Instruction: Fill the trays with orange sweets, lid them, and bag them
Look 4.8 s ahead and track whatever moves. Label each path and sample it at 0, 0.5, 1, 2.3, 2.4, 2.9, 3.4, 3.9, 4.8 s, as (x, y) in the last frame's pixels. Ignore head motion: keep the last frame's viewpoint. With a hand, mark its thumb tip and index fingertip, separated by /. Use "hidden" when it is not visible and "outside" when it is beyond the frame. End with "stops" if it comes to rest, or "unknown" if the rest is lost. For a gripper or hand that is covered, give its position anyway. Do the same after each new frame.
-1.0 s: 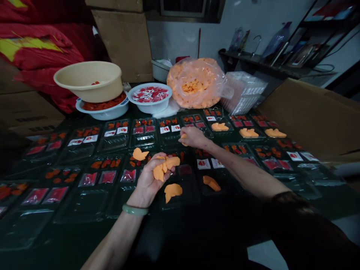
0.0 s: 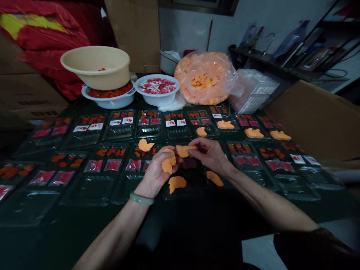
handful of orange sweets: (168, 162) (168, 159) (171, 161) (185, 169) (189, 171) (193, 169) hidden hidden hidden
orange fish-shaped sweet: (184, 151) (210, 128) stops
orange fish-shaped sweet: (214, 178) (214, 178) (217, 168) hidden hidden (212, 174) stops
orange fish-shaped sweet: hidden hidden hidden hidden (200, 167) (221, 166) (221, 169) (220, 172) (223, 173)
orange fish-shaped sweet: hidden hidden hidden hidden hidden hidden (218, 194) (255, 178) (258, 184)
left hand: (174, 153)/(174, 148) (168, 143)/(171, 147) (174, 151)/(177, 150) (181, 154)/(192, 160) (181, 154)/(193, 160) (191, 161)/(196, 160) (216, 196)/(223, 177) (189, 161)/(187, 153) (184, 159)/(182, 154)
right hand: (187, 152)/(187, 151) (209, 130)/(211, 130) (219, 169)/(220, 168) (185, 183)/(181, 172) (198, 175)/(194, 169) (219, 170)/(223, 163) (212, 194)/(210, 179) (254, 178)/(257, 176) (229, 169)/(227, 165)

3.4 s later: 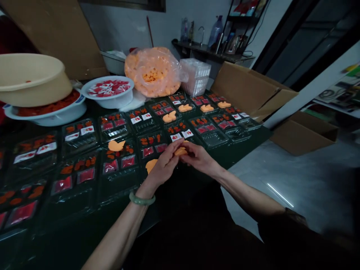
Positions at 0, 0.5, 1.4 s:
orange fish-shaped sweet: (181, 151) (211, 138) (214, 141)
left hand: (181, 156)/(183, 141) (154, 139)/(152, 135) (150, 140)/(149, 138)
right hand: (180, 156)/(177, 148) (212, 139)/(213, 137) (194, 140)/(192, 138)

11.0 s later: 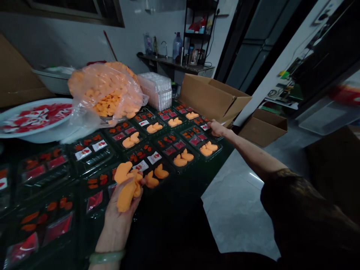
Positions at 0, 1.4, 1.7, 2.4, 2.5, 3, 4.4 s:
handful of orange sweets: (128, 186) (134, 192) (132, 187) (64, 232) (34, 256) outside outside
orange fish-shaped sweet: hidden hidden hidden (137, 177) (130, 187) (95, 221) (106, 223)
left hand: (134, 179)/(132, 171) (139, 179)/(140, 171) (133, 176)/(135, 171) (54, 220)/(54, 220) (21, 242)/(32, 239) outside/(8, 260) outside

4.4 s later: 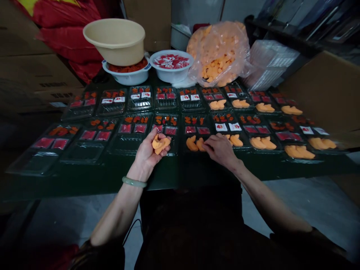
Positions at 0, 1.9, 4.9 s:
left hand: (156, 129)/(162, 137) (159, 142)/(155, 136) (98, 112)/(93, 112)
right hand: (204, 144)/(205, 146) (173, 150)/(171, 145) (187, 114)/(184, 113)

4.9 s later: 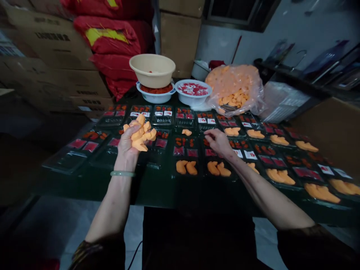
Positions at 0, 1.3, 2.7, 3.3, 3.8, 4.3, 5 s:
handful of orange sweets: (140, 133) (152, 142) (143, 137) (131, 134) (135, 137) (134, 137) (132, 137)
orange fish-shaped sweet: hidden (157, 127) (183, 124) stops
orange fish-shaped sweet: hidden hidden (151, 133) (158, 117) (155, 118) (151, 120) (151, 120)
orange fish-shaped sweet: hidden hidden hidden hidden (139, 127) (162, 115) (162, 122)
left hand: (140, 126)/(135, 125) (154, 136)/(153, 131) (138, 128)/(138, 130) (126, 125)/(130, 125) (133, 128)/(132, 127) (133, 128)/(133, 127) (128, 125)/(130, 127)
right hand: (207, 136)/(204, 134) (154, 127)/(154, 127) (149, 137)/(147, 132) (160, 114)/(159, 116) (144, 119)/(148, 124) (163, 109)/(166, 111) (161, 122)/(161, 122)

